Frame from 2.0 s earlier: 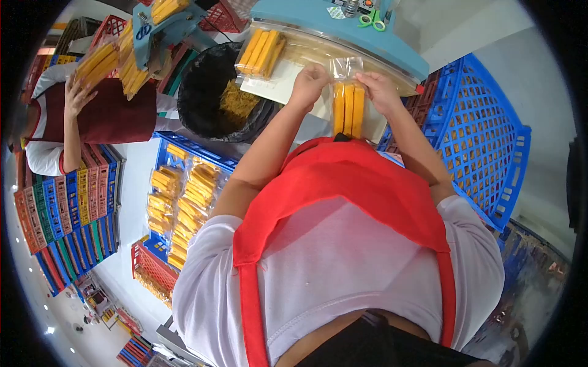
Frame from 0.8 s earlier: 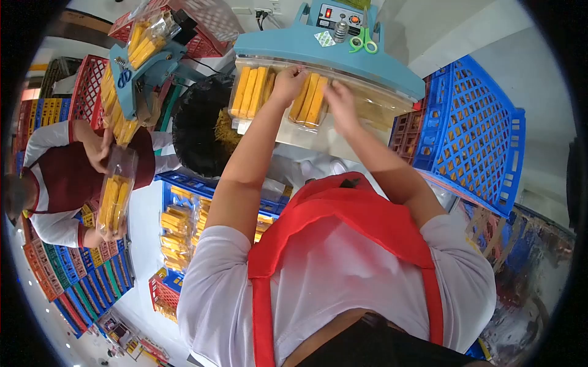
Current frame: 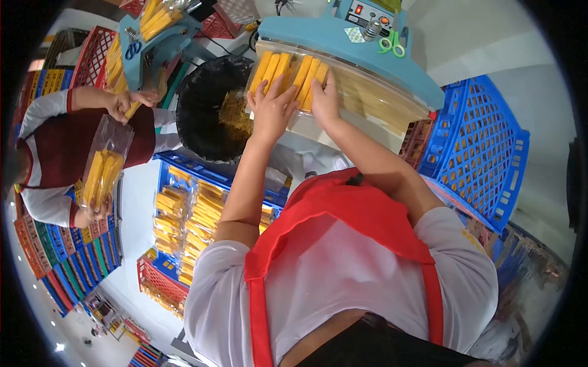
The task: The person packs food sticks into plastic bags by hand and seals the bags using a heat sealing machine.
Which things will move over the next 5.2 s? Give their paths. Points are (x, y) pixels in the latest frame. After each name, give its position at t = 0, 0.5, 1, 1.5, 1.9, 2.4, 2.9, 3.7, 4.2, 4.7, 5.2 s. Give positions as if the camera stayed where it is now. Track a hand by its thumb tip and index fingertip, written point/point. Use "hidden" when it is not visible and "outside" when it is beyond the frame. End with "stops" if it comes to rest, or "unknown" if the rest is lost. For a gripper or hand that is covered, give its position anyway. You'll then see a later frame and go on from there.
clear bag of yellow food sticks: (310, 83) (302, 90) (301, 104) stops
clear bag of yellow food sticks: hidden hidden (251, 217) (251, 218) (252, 218) (222, 226) (170, 243) (183, 200) (301, 243) (205, 189) (235, 171)
left hand: (295, 104)/(294, 89) (224, 131)/(227, 130) (251, 220)/(244, 220) (253, 221)/(246, 228) (251, 223)/(249, 225) (228, 243)/(232, 248) (180, 285)/(130, 231) (213, 250)/(116, 214) (315, 286)/(228, 268) (265, 232)/(156, 201) (204, 196)/(192, 150)
right hand: (314, 80)/(319, 68) (315, 78)/(321, 69) (323, 144)/(326, 152) (324, 170)/(324, 170) (328, 171)/(328, 170) (263, 179)/(261, 195) (286, 216)/(225, 166) (290, 151)/(232, 159) (360, 173)/(276, 215) (298, 177)/(242, 141) (273, 181)/(226, 125)

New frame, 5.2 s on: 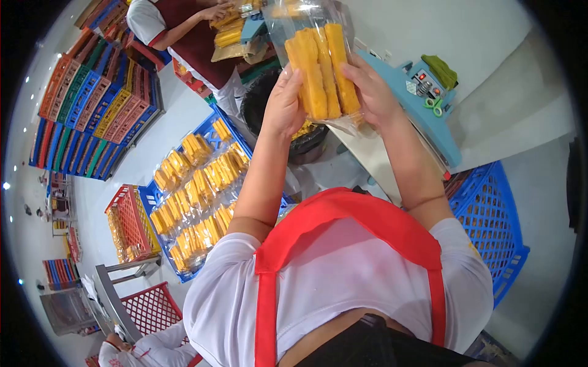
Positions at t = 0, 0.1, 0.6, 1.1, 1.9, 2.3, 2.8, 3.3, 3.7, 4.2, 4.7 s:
clear bag of yellow food sticks: (321, 70) (327, 72) (319, 88) (312, 78) (309, 76) (303, 88) (291, 103) (298, 102) (330, 90) (408, 120) (402, 145)
left hand: (296, 68)/(304, 52) (303, 68)/(307, 54) (307, 86)/(317, 84) (296, 76)/(314, 73) (301, 82)/(304, 65) (287, 86)/(302, 77) (275, 104)/(295, 93) (277, 101)/(299, 91) (313, 82)/(326, 77) (395, 133)/(405, 111) (390, 149)/(397, 137)
right hand: (348, 63)/(336, 43) (341, 63)/(331, 46) (320, 77)/(314, 78) (312, 65)/(324, 52) (321, 65)/(317, 56) (313, 74)/(319, 52) (289, 84)/(275, 93) (290, 84)/(278, 89) (348, 71)/(328, 73) (418, 133)/(421, 105) (411, 157)/(409, 151)

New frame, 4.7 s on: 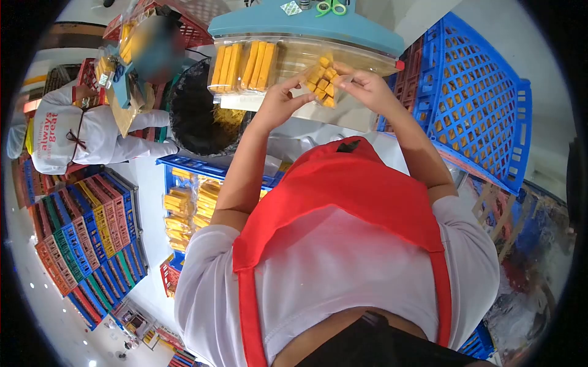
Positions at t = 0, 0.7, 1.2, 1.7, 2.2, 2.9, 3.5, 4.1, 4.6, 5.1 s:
clear bag of yellow food sticks: (322, 82) (334, 97) (336, 87) (344, 89) (340, 100) (345, 106) (349, 111) (349, 113) (352, 110) (337, 81)
left hand: (311, 99)/(310, 78) (314, 70)/(318, 67) (331, 53)/(331, 43) (328, 59)/(325, 50) (334, 64)/(335, 57) (328, 76)/(328, 71) (356, 77)/(355, 69) (348, 86)/(351, 82) (346, 85)/(348, 80) (335, 55)/(332, 51)
right hand: (342, 86)/(335, 79) (349, 85)/(346, 83) (352, 58)/(348, 55) (363, 57)/(364, 51) (355, 70)/(361, 48) (358, 74)/(361, 60) (362, 80)/(357, 77) (358, 85)/(355, 87) (368, 82)/(365, 87) (355, 50)/(355, 51)

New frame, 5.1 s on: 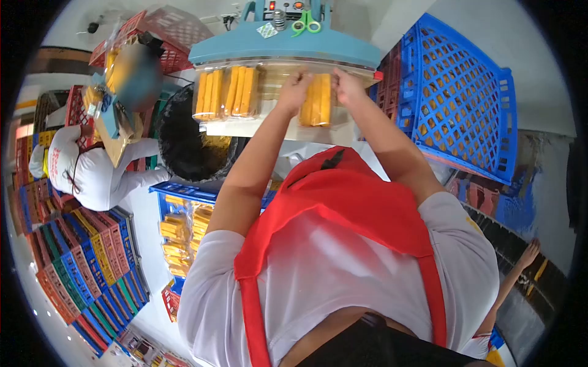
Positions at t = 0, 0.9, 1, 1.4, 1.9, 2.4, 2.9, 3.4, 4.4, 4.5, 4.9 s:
clear bag of yellow food sticks: (317, 99) (276, 90) (274, 90) (276, 89) (267, 101) stops
clear bag of yellow food sticks: hidden hidden hidden hidden (232, 231) (192, 227) (152, 248) (99, 180) (136, 112) (138, 98) (133, 118)
left hand: (312, 74)/(310, 69) (266, 129)/(265, 112) (265, 127)/(263, 112) (259, 135)/(253, 126) (241, 227)/(241, 229) (199, 233)/(200, 235) (118, 268)/(120, 262) (96, 254)/(60, 200) (115, 136)/(101, 102) (117, 134)/(116, 101) (132, 134)/(110, 108)
right hand: (333, 66)/(333, 68) (281, 81)/(290, 69) (279, 81)/(289, 71) (281, 78)/(287, 69) (285, 140)/(288, 143) (265, 171)/(266, 170) (171, 177)/(176, 185) (150, 97)/(123, 133) (194, 75)/(165, 101) (189, 76)/(166, 89) (209, 68)/(179, 70)

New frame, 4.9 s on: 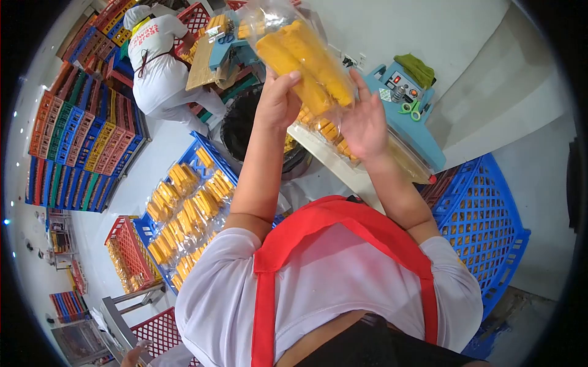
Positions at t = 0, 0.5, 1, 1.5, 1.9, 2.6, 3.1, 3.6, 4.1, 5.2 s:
clear bag of yellow food sticks: (303, 67) (316, 67) (310, 62) (310, 69) (315, 94) (271, 90) (308, 114) (302, 110) (286, 127) (272, 116)
left hand: (300, 74)/(290, 44) (291, 79)/(299, 42) (271, 70)/(301, 45) (304, 73)/(287, 37) (325, 119)/(281, 54) (241, 95)/(273, 77) (260, 111)/(293, 94) (257, 114)/(281, 99) (273, 136)/(271, 95) (246, 124)/(244, 87)
right hand: (377, 90)/(350, 73) (342, 102)/(339, 76) (325, 112)/(343, 68) (351, 86)/(323, 79) (350, 95)/(324, 72) (347, 75)/(336, 59) (342, 42)/(355, 27) (336, 54)/(330, 53) (333, 124)/(304, 103) (337, 123)/(311, 110)

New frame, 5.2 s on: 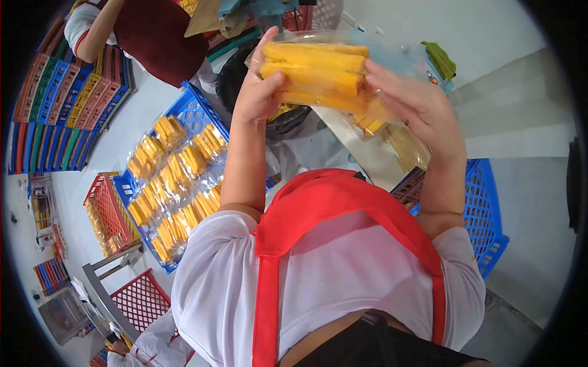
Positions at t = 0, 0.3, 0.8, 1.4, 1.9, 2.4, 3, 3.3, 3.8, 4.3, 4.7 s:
clear bag of yellow food sticks: (317, 73) (329, 76) (322, 79) (324, 81) (327, 83) (340, 86) (356, 92) (360, 83) (336, 74) (397, 97) (441, 171)
left hand: (282, 76)/(277, 33) (287, 57)/(304, 51) (278, 63)/(301, 61) (282, 63)/(312, 63) (281, 70)/(313, 68) (307, 75)/(334, 76) (350, 93)/(353, 60) (326, 53)/(366, 48) (306, 57)/(341, 47) (375, 75)/(401, 71) (427, 171)/(447, 154)
right hand: (393, 100)/(372, 78) (390, 94)/(367, 73) (381, 99)/(359, 87) (369, 131)/(352, 112) (361, 137)/(338, 119) (365, 80)/(356, 71) (393, 31)/(380, 10) (337, 32)/(326, 26) (304, 41)/(301, 49) (429, 63)/(441, 40) (443, 186)/(461, 163)

